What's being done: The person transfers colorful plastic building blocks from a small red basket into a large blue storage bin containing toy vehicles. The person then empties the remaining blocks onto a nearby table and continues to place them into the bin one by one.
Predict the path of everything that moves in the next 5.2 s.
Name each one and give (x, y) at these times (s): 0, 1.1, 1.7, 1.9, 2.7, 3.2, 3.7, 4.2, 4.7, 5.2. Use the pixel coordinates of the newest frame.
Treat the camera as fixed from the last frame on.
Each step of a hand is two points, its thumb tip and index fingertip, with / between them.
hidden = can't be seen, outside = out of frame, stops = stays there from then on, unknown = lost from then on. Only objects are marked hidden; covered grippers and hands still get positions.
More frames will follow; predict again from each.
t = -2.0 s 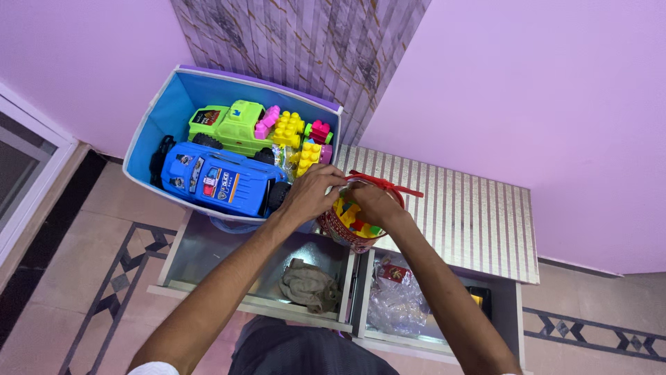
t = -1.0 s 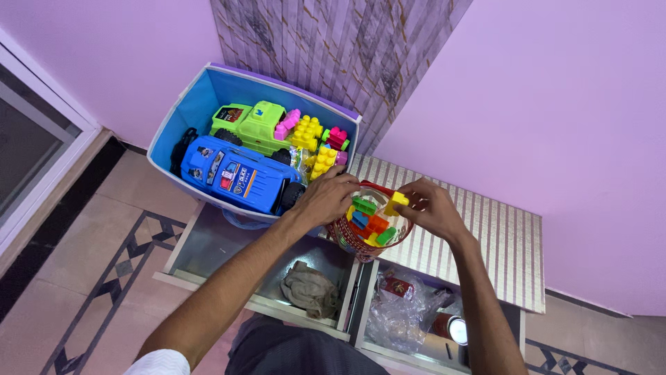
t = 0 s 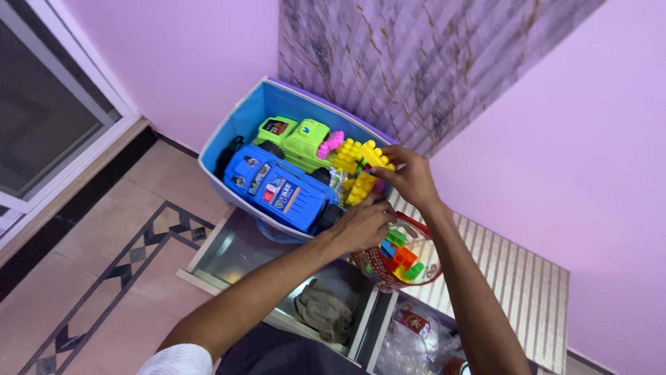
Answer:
clear plastic toy bag with red trim: (401, 255) (401, 305) (245, 248) (193, 184) (127, 83) (203, 85) (207, 91) (200, 67) (290, 58) (345, 107)
long yellow block: (377, 158) (430, 214) (355, 188) (337, 166) (316, 131) (322, 143) (310, 158) hidden hidden hidden
left hand: (384, 227)/(391, 222) (393, 276)/(395, 268) (219, 176)/(234, 179) (149, 110)/(171, 115) (65, 30)/(75, 13) (203, 90)/(180, 57) (188, 83)/(181, 51) (184, 45)/(188, 13) (252, 40)/(260, 4) (314, 96)/(331, 59)
right hand: (376, 171)/(383, 151) (433, 234)/(432, 213) (362, 209)/(361, 189) (340, 183)/(341, 166) (319, 147)/(323, 135) (323, 153)/(328, 141) (326, 164)/(329, 151) (254, 106)/(277, 91) (343, 79)/(338, 70) (396, 121)/(397, 108)

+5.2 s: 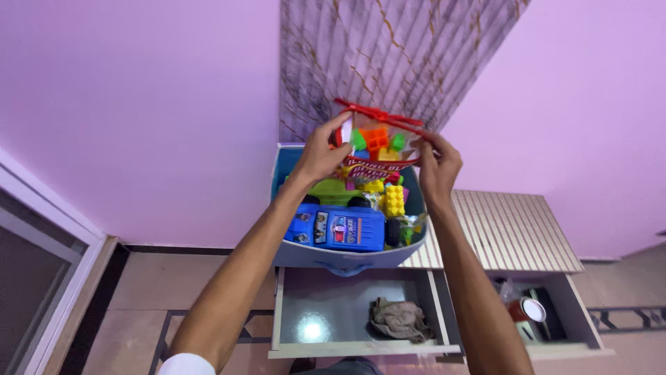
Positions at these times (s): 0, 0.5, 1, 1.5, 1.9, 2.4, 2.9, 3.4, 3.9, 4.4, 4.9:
clear plastic toy bag with red trim: (377, 146) (464, 162) (508, 192) (477, 207) (462, 205) (476, 199) (492, 203) (503, 194) (525, 192) (548, 211) (540, 221)
left hand: (348, 147)/(349, 114) (457, 159)/(464, 127) (488, 182)/(499, 157) (450, 204)/(447, 199) (425, 222)/(420, 216) (434, 230)/(420, 215) (440, 240)/(417, 213) (447, 244)/(427, 220) (440, 245)/(424, 224) (438, 243)/(422, 224) (432, 248)/(423, 226)
right hand: (424, 140)/(419, 130) (510, 173)/(506, 166) (534, 211)/(504, 218) (506, 217)/(505, 215) (490, 200)/(496, 195) (506, 192)/(514, 189) (520, 194)/(526, 189) (538, 193)/(545, 190) (565, 197)/(569, 200) (579, 239)/(566, 236) (544, 245)/(538, 255)

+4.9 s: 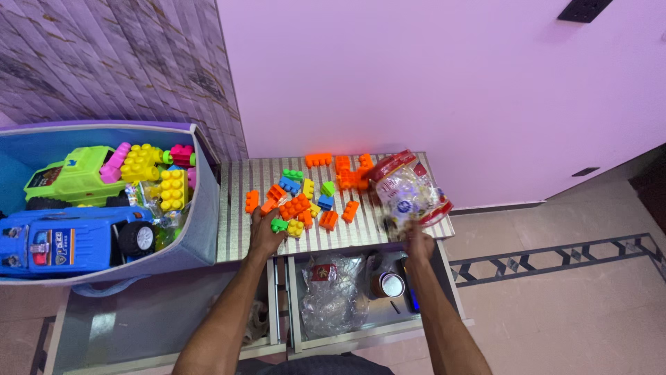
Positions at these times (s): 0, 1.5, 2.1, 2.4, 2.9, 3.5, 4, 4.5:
small orange block: hidden hidden (47, 158) (40, 168) (36, 172) (31, 177) stops
left hand: (284, 234)/(276, 209) (199, 175)/(193, 154) (4, 171)/outside outside (1, 173)/outside (128, 169)/(130, 158) (151, 178)/(155, 170) (157, 180)/(159, 173)
right hand: (412, 221)/(408, 232) (300, 177)/(299, 170) (51, 149)/(53, 138) (56, 163)/(53, 160) (230, 144)/(231, 140) (301, 217)/(303, 191) (300, 208)/(298, 202) (299, 223)/(295, 203)

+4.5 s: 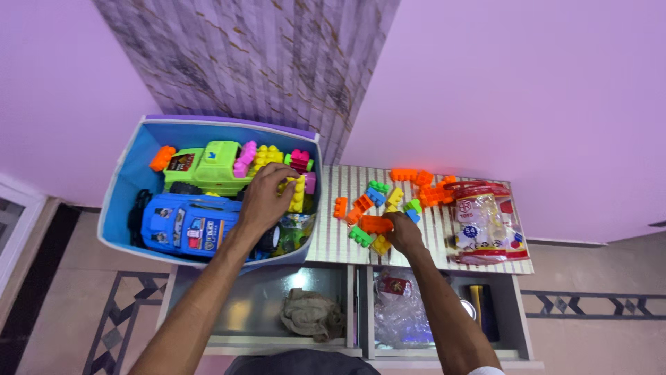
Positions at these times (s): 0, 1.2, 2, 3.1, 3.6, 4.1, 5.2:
wide orange block: (376, 224) (351, 160) (232, 157) (150, 170) (131, 173) (135, 177) (140, 180)
wide yellow block: (297, 194) (290, 185) (281, 192) stops
left hand: (294, 184)/(296, 177) (302, 197)/(294, 163) (231, 186)/(210, 164) (134, 194)/(132, 162) (130, 186)/(125, 158) (131, 186)/(132, 166) (314, 180)/(317, 167)
right hand: (386, 234)/(384, 215) (371, 149)/(364, 142) (247, 171)/(245, 138) (159, 177)/(150, 156) (131, 182)/(123, 160) (161, 164)/(147, 154) (348, 234)/(357, 225)

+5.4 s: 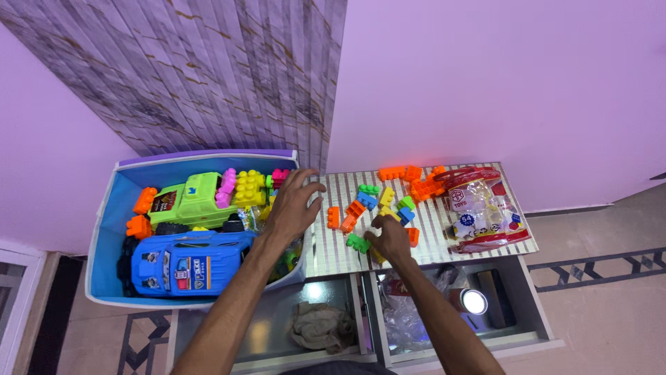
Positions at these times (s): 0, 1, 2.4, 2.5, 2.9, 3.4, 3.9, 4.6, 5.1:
cluster of joined orange blocks: (427, 189) (422, 198) (297, 181) (271, 188) (210, 202) (174, 227) (173, 201) (211, 229) (223, 224)
left hand: (320, 201)/(322, 189) (319, 202)/(324, 193) (301, 231)/(283, 174) (282, 225)/(259, 177) (215, 235)/(203, 204) (185, 257)/(163, 229) (190, 246)/(181, 226) (192, 236)/(188, 220) (215, 252)/(194, 212)
right hand: (367, 233)/(374, 225) (414, 218)/(418, 202) (328, 167)/(317, 168) (303, 172)/(292, 172) (233, 190)/(227, 187) (210, 237)/(200, 191) (190, 225)/(197, 197) (229, 237)/(225, 206) (244, 220)/(250, 197)

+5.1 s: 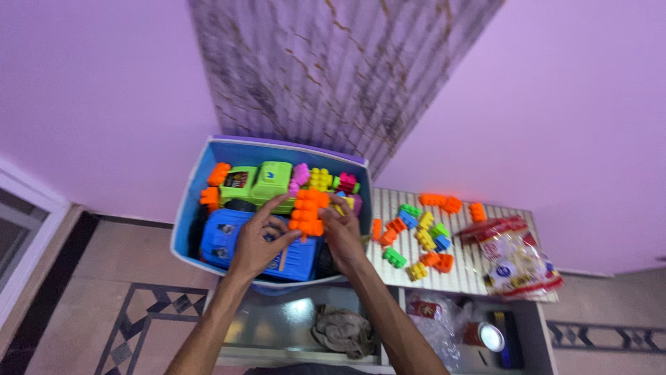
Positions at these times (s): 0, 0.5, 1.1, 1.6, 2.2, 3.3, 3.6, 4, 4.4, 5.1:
cluster of joined orange blocks: (309, 213) (341, 214) (402, 224) (403, 224) (402, 224) (267, 198) (267, 197) (266, 198) (263, 196) (192, 205)
wide yellow block: (348, 212) (348, 212) (348, 212) (348, 212) (348, 212) (347, 214) (345, 215) (383, 186) (382, 185) (241, 175)
left hand: (298, 236)/(286, 195) (354, 241)/(333, 188) (412, 247)/(404, 201) (411, 246)/(403, 202) (413, 246)/(405, 201) (296, 207)/(248, 184) (293, 210)/(248, 185) (290, 210)/(248, 183) (273, 203)/(252, 183) (211, 218)/(170, 191)
right hand: (323, 213)/(328, 194) (387, 218)/(384, 202) (454, 272)/(456, 263) (456, 269)/(459, 263) (417, 248)/(431, 228) (352, 216)/(348, 188) (347, 229)/(343, 202) (390, 196)/(386, 180) (393, 189)/(378, 182) (238, 181)/(252, 169)

